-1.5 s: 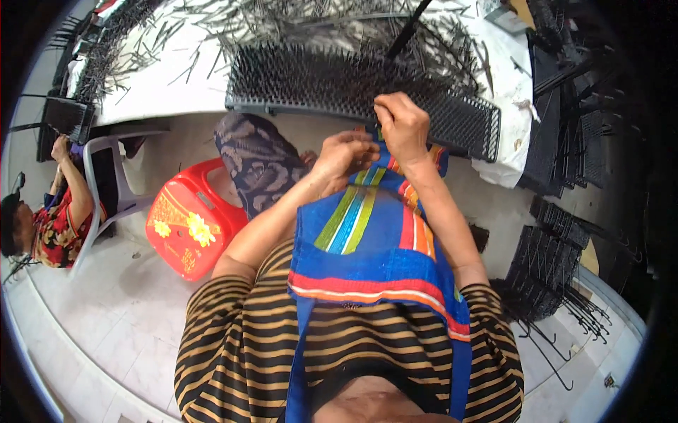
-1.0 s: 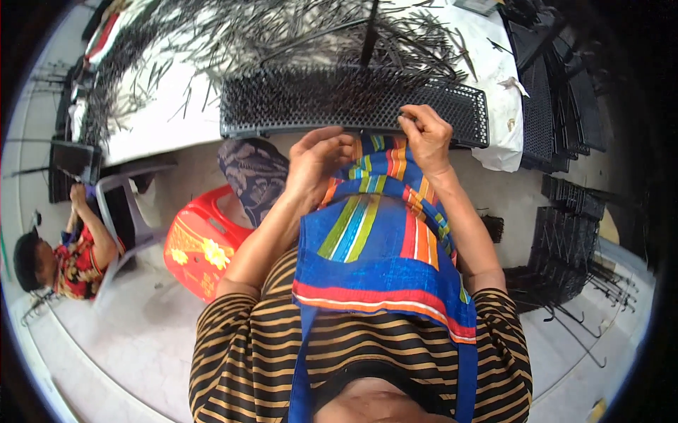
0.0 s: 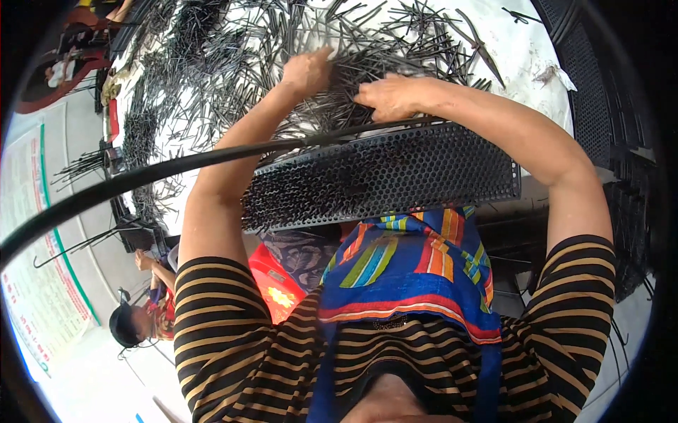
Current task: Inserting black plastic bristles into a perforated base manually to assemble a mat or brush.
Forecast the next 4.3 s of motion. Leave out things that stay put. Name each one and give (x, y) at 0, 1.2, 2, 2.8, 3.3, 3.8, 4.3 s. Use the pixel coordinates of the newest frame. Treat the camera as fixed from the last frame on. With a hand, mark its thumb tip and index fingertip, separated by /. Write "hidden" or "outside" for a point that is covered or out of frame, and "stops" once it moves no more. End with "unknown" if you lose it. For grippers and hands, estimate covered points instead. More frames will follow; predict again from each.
bundle of black plastic bristles: (347, 72) (353, 58) (253, 23) (274, 36) (252, 10) (291, 52) (298, 70)
left hand: (328, 64)/(330, 47) (338, 75)/(329, 55) (272, 20)/(277, 23) (246, 17)/(247, 20) (278, 2)/(256, 7) (300, 40)/(300, 39) (317, 66)/(315, 61)
right hand: (379, 120)/(363, 104) (410, 83)/(401, 77) (299, 58)/(296, 37) (315, 68)/(307, 34) outside/(273, 12) (295, 11)/(296, 36) (356, 5)/(373, 3)

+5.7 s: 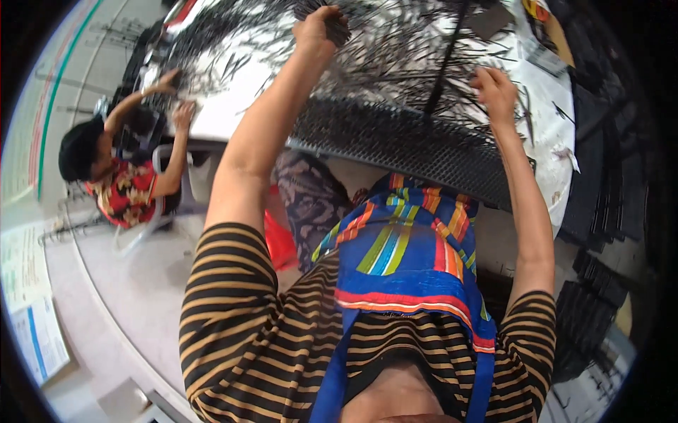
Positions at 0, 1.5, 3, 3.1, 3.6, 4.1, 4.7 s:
bundle of black plastic bristles: (335, 26) (370, 194) (356, 185) stops
single black plastic bristle: hidden hidden (371, 172) (375, 155) hidden hidden hidden
left hand: (337, 11)/(332, 13) (384, 202)/(385, 191) (367, 182)/(369, 179) (365, 180)/(366, 179) (366, 179)/(369, 177) (371, 183)/(372, 180) (372, 184)/(374, 182)
right hand: (481, 71)/(477, 74) (390, 169)/(388, 164) (373, 156)/(376, 151) (378, 145)/(383, 141) (371, 157)/(372, 152) (375, 163)/(376, 157) (381, 140)/(383, 135)

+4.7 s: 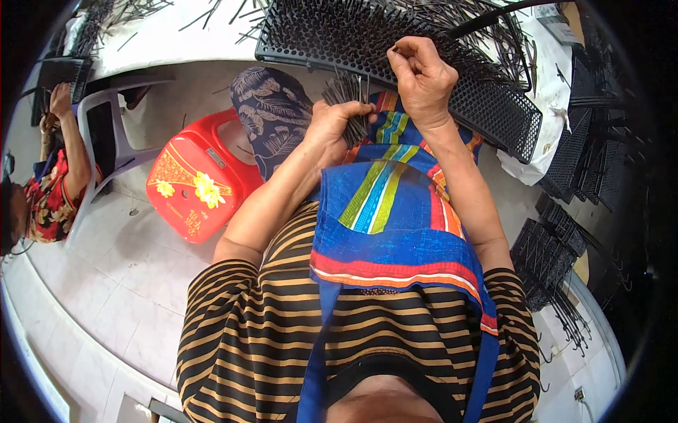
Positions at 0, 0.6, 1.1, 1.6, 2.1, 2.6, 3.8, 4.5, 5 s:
bundle of black plastic bristles: (350, 104) (358, 101) (355, 101) (358, 102) (357, 101) (359, 100) (368, 103) (368, 103) (376, 107)
left hand: (368, 105)/(368, 102) (379, 108)/(377, 95) (373, 103)/(373, 99) (379, 111)/(377, 97) (374, 108)/(374, 99) (379, 104)/(379, 95) (386, 108)/(385, 102) (383, 104)/(383, 104) (392, 106)/(394, 103)
right hand: (394, 52)/(401, 45) (380, 82)/(380, 74) (394, 56)/(399, 52) (383, 83)/(385, 73) (393, 48)/(402, 48) (394, 75)/(398, 72) (410, 62)/(415, 59) (424, 62)/(433, 63) (404, 93)/(408, 81)

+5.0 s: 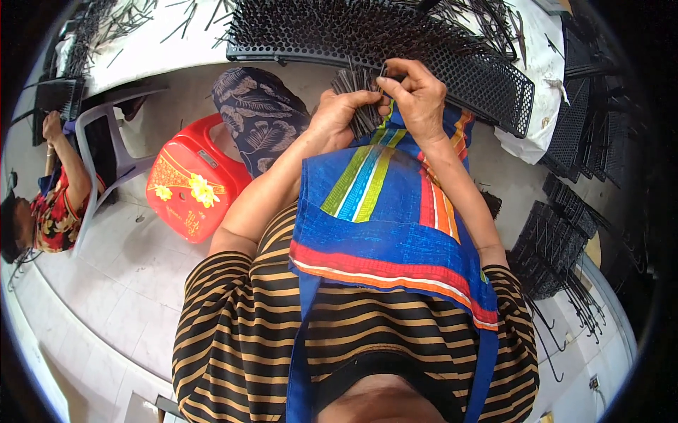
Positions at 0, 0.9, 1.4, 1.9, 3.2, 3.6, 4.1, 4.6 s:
bundle of black plastic bristles: (360, 95) (363, 99) (364, 96) (367, 96) (374, 94) (379, 97) stops
left hand: (376, 93)/(378, 89) (377, 97)/(380, 96) (384, 99)/(382, 91) (384, 99)/(382, 96) (395, 96)/(397, 93) (393, 102)/(397, 99) (395, 100)/(395, 95) (394, 100)/(396, 101)
right hand: (387, 78)/(390, 65) (399, 55)/(402, 53) (416, 61)/(421, 58) (408, 56)/(412, 54) (418, 76)/(421, 72) (418, 58)/(426, 55) (424, 74)/(431, 67) (433, 56)/(441, 52)

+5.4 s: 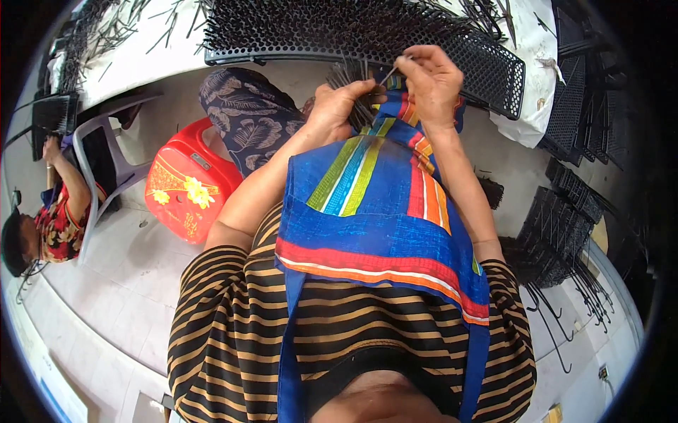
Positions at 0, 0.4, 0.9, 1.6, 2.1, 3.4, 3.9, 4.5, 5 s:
black perforated base: (368, 37) (368, 37) (368, 37) (368, 37) (368, 37) (368, 44) (341, 39) (350, 37) (350, 37)
bundle of black plastic bristles: (355, 89) (357, 89) (360, 89) (357, 90) (361, 90) (380, 81) (388, 79) (395, 89) (394, 77)
single black plastic bristle: (391, 73) (385, 47) hidden hidden hidden hidden hidden hidden hidden
single black plastic bristle: hidden hidden hidden hidden hidden hidden hidden (420, 74) (449, 32)
left hand: (374, 86)/(377, 84) (371, 87)/(373, 85) (377, 89)/(378, 84) (373, 89)/(376, 88) (380, 88)/(382, 84) (399, 88)/(404, 85) (404, 79)/(408, 81) (414, 92)/(415, 89) (408, 81)/(410, 84)
right hand: (401, 62)/(403, 58) (397, 40)/(402, 34) (386, 65)/(388, 56) (403, 50)/(403, 42) (390, 78)/(391, 70) (503, 88)/(501, 92) (465, 84)/(466, 89) (423, 68)/(426, 60) (449, 31)/(457, 28)

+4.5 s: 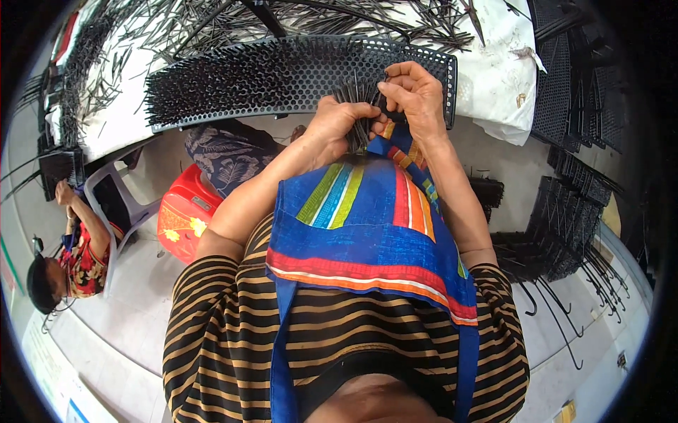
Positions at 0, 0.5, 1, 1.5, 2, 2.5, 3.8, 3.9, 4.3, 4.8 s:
bundle of black plastic bristles: (359, 110) (356, 98) (358, 96) (356, 91) (348, 89) (355, 94) (361, 93) stops
single black plastic bristle: (381, 90) (401, 40) hidden hidden hidden hidden hidden hidden hidden hidden
single black plastic bristle: hidden hidden hidden hidden (386, 79) (390, 42) hidden hidden hidden hidden
single black plastic bristle: hidden hidden hidden hidden hidden hidden hidden hidden (387, 79) (394, 53)
left hand: (377, 109)/(380, 105) (370, 100)/(373, 102) (372, 91)/(376, 93) (371, 91)/(377, 91) (364, 87)/(370, 88) (370, 95)/(374, 96) (377, 93)/(378, 93) stops
right hand: (383, 84)/(386, 74) (401, 39)/(407, 34) (383, 50)/(378, 39) (378, 74)/(375, 67) (392, 67)/(397, 58) (393, 38)/(396, 35) (388, 54)/(385, 42) (387, 53)/(381, 40) (398, 67)/(399, 60) (399, 58)/(396, 48)

